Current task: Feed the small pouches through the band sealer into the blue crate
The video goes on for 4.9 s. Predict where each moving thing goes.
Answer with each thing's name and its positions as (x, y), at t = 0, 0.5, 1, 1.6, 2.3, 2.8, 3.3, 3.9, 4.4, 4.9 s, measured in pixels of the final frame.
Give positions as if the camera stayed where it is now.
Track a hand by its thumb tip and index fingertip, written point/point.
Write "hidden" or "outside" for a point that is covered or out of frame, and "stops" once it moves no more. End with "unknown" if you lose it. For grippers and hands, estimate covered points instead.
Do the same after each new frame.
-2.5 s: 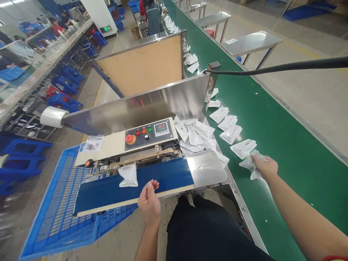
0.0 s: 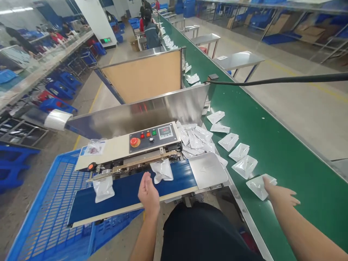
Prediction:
small white pouch: (239, 152) (239, 152) (222, 162) (194, 178) (184, 168) (159, 173) (159, 173) (159, 173) (159, 173) hidden
small white pouch: (245, 167) (249, 171) (236, 179) (207, 196) (197, 180) (183, 182) (188, 174) (167, 170) (140, 178) (140, 178)
small white pouch: (260, 186) (255, 179) (246, 184) (221, 198) (211, 180) (195, 189) (205, 188) (194, 180) (183, 177) (185, 169)
left hand: (149, 175)/(148, 172) (150, 176)/(152, 174) (166, 177)/(168, 175) (190, 165)/(195, 167) (181, 158)/(182, 161) (180, 177)/(178, 172) (185, 165)/(190, 172) (160, 168)/(160, 167) (184, 168)/(192, 174) (182, 159)/(183, 165)
right hand: (259, 169)/(268, 171) (250, 165)/(255, 169) unknown

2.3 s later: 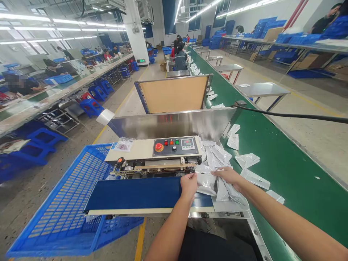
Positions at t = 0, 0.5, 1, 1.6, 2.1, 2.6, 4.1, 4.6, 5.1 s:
small white pouch: (205, 180) (177, 180) (177, 180) (177, 180) (177, 180) hidden hidden hidden hidden
small white pouch: (223, 191) (209, 190) (212, 184) (186, 178) (160, 180) (160, 180) hidden hidden hidden
small white pouch: (237, 196) (223, 200) (232, 202) (222, 191) (213, 184) (208, 179) (147, 190) (147, 190) hidden
small white pouch: hidden hidden hidden hidden hidden hidden (287, 224) (278, 199) (213, 192)
small white pouch: hidden hidden hidden hidden hidden hidden outside (326, 249) (240, 208)
small white pouch: hidden hidden hidden hidden hidden hidden outside (326, 255) (256, 216)
left hand: (199, 171)/(199, 174) (199, 189)/(196, 183) (205, 178)/(209, 186) (178, 175)/(176, 174) (204, 180)/(210, 188) (200, 171)/(200, 179) (194, 195)/(192, 193) (202, 206)/(200, 202) (206, 176)/(206, 183)
right hand: (209, 172)/(217, 175) (203, 174)/(204, 177) (214, 178)/(216, 184) (203, 171)/(205, 173) (213, 176)/(210, 177) (206, 169)/(217, 174) (323, 252)/(326, 252) (284, 208)/(283, 208) (217, 180)/(223, 186)

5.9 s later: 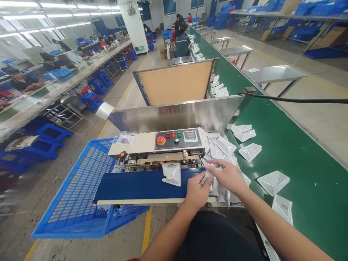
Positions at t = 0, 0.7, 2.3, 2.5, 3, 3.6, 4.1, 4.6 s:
small white pouch: (208, 175) (209, 172) (131, 178) (131, 178) (131, 178) hidden hidden hidden
small white pouch: (224, 192) (236, 185) (200, 172) (197, 175) (197, 175) (197, 175) (197, 175) hidden
small white pouch: (250, 152) (250, 152) (250, 152) (250, 152) (250, 152) (335, 211) (262, 197) (210, 179)
small white pouch: (273, 182) (273, 182) (273, 182) (273, 182) (273, 182) (343, 225) (279, 221) (228, 186)
small white pouch: (283, 209) (283, 209) (283, 209) (283, 209) outside (323, 233) (307, 223) (242, 193)
left hand: (210, 177)/(211, 174) (199, 164)/(195, 176) (187, 164)/(189, 168) (172, 174)/(168, 169) (195, 176)/(193, 172) (189, 194)/(186, 190) (225, 183)/(228, 180) (204, 165)/(202, 176)
right hand: (208, 165)/(209, 163) (212, 165)/(219, 170) (210, 170)/(210, 171) (275, 198)/(274, 200) outside (283, 194)/(284, 197) (237, 185)/(239, 185) (217, 167)/(220, 169)

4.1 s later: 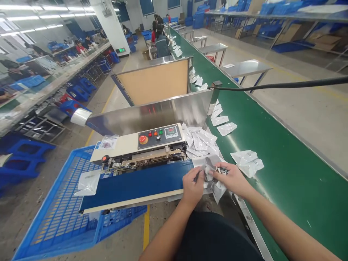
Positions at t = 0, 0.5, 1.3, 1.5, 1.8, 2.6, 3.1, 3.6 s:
small white pouch: (207, 173) (187, 167) (128, 171) (128, 171) (128, 171) (128, 171) hidden hidden
small white pouch: (219, 188) (207, 172) (182, 169) (193, 171) (194, 166) (155, 172) stops
small white pouch: (224, 183) (201, 174) (184, 167) (192, 176) (203, 169) (168, 174) (186, 167) (172, 164)
left hand: (202, 171)/(205, 168) (186, 158)/(185, 168) (184, 168)/(189, 166) (186, 165)/(192, 172) (191, 159)/(190, 166) (192, 174)/(195, 172) (193, 163)/(196, 168) (174, 160)/(176, 166)
right hand: (210, 171)/(214, 171) (198, 158)/(201, 160) (192, 156)/(193, 155) (196, 162)/(198, 165) (199, 158)/(204, 162) (190, 158)/(190, 156) (199, 164)/(200, 168) (183, 158)/(187, 164)

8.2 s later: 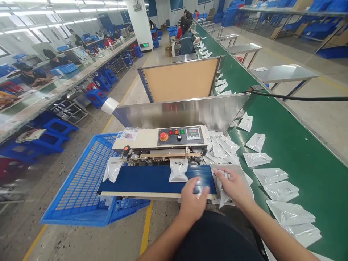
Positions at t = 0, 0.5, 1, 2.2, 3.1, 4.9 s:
small white pouch: (223, 190) (218, 188) (214, 178) (196, 182) (187, 171) hidden
left hand: (203, 185)/(199, 177) (206, 172)/(209, 172) (208, 168)/(213, 174) (193, 172)/(194, 173) (181, 161)/(182, 165) (247, 218)/(239, 212)
right hand: (213, 169)/(214, 171) (218, 168)/(217, 174) (217, 168)/(216, 168) (202, 175)/(202, 179) (213, 168)/(215, 171) outside

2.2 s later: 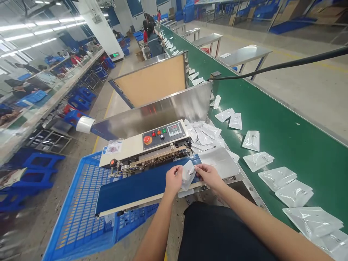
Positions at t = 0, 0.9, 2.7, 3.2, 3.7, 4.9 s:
small white pouch: (188, 175) (179, 166) hidden hidden hidden hidden
bunch of white pouches: hidden hidden outside outside outside (315, 200)
small white pouch: hidden hidden outside outside outside (314, 177)
left hand: (183, 166)/(185, 167) (171, 159)/(173, 162) (240, 192)/(233, 189) (263, 203)/(252, 199) (325, 217)/(310, 205) (258, 158)/(260, 158)
right hand: (191, 166)/(193, 170) (199, 157)/(203, 159) outside outside outside (310, 187)/(309, 188)

